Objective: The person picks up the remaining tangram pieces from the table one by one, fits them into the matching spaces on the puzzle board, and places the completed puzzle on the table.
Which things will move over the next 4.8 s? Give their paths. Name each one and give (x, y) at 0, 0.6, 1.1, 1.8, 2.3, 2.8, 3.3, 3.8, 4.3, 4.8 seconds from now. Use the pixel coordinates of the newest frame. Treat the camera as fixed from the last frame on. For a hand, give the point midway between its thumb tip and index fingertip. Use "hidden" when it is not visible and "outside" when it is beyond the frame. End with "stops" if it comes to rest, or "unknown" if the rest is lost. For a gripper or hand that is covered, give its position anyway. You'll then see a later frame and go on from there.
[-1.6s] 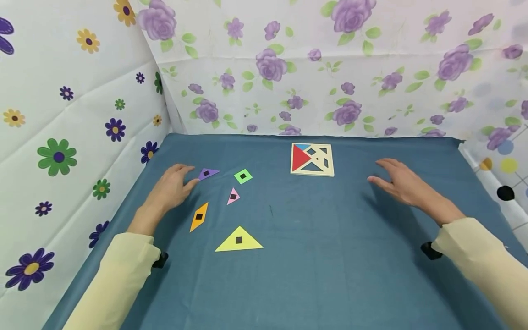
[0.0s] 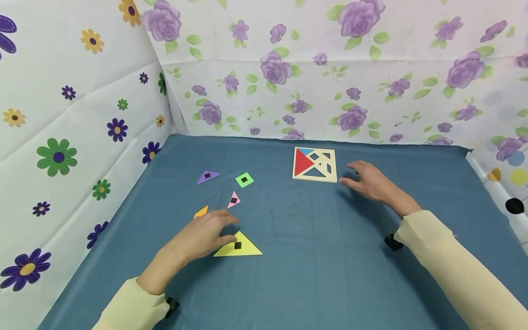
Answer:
square wooden tangram puzzle board: (314, 164) (314, 164) (314, 164) (314, 164) (314, 165) (314, 166) (312, 172) (310, 179) (307, 186) (304, 195)
left hand: (236, 230) (240, 240) stops
right hand: (338, 172) (332, 166) (328, 159) (324, 160) (322, 161) (322, 162) (318, 166) (316, 169) (314, 177) (312, 185)

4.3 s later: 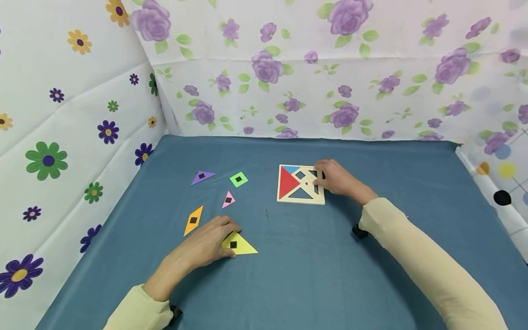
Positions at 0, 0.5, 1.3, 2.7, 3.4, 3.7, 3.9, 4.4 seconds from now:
square wooden tangram puzzle board: (301, 184) (298, 194) (295, 204) (293, 209) stops
right hand: (308, 175) (306, 182) (305, 192) (307, 193) (307, 186) stops

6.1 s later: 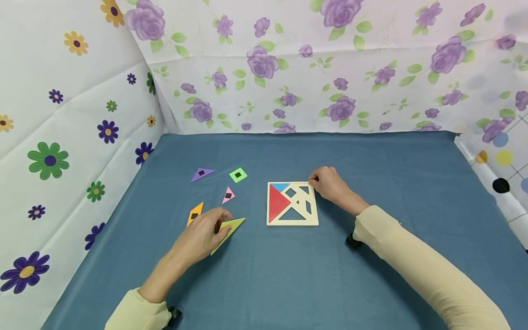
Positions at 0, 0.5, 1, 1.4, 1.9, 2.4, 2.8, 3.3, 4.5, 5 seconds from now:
large yellow triangle tangram piece: (225, 231) (226, 232) (226, 235) (229, 235) (231, 236) (236, 236) stops
left hand: (229, 224) (231, 226) (230, 230) (234, 233) (226, 230) (232, 233) stops

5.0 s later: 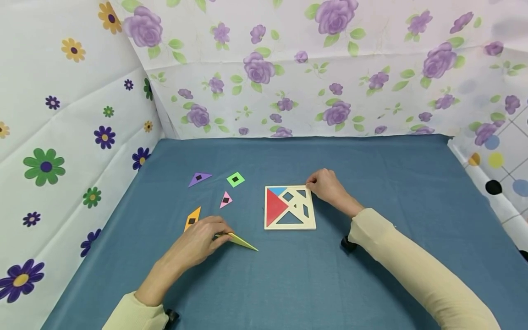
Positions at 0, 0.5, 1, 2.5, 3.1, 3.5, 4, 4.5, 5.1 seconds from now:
large yellow triangle tangram piece: (236, 239) (236, 238) (237, 236) (249, 222) (258, 217) (268, 215) (276, 212) (284, 212) (291, 213)
left hand: (231, 236) (231, 235) (233, 233) (245, 214) (255, 209) (264, 206) (272, 202) (281, 201) (287, 204)

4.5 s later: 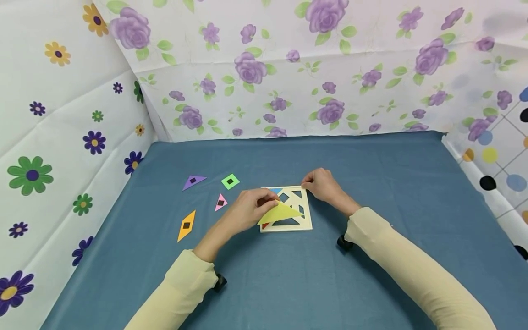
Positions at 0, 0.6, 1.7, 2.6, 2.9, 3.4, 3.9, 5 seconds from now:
large yellow triangle tangram piece: (279, 214) (286, 215) (287, 221) stops
left hand: (276, 203) (282, 205) (285, 209) (284, 208) stops

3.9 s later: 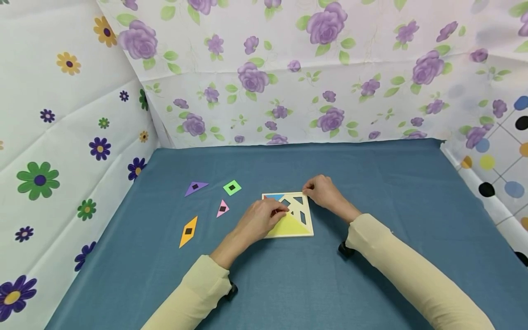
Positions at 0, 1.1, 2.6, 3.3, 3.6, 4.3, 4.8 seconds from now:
left hand: (284, 211) (283, 215) (280, 218) (277, 220) (274, 220) (253, 220) (226, 218)

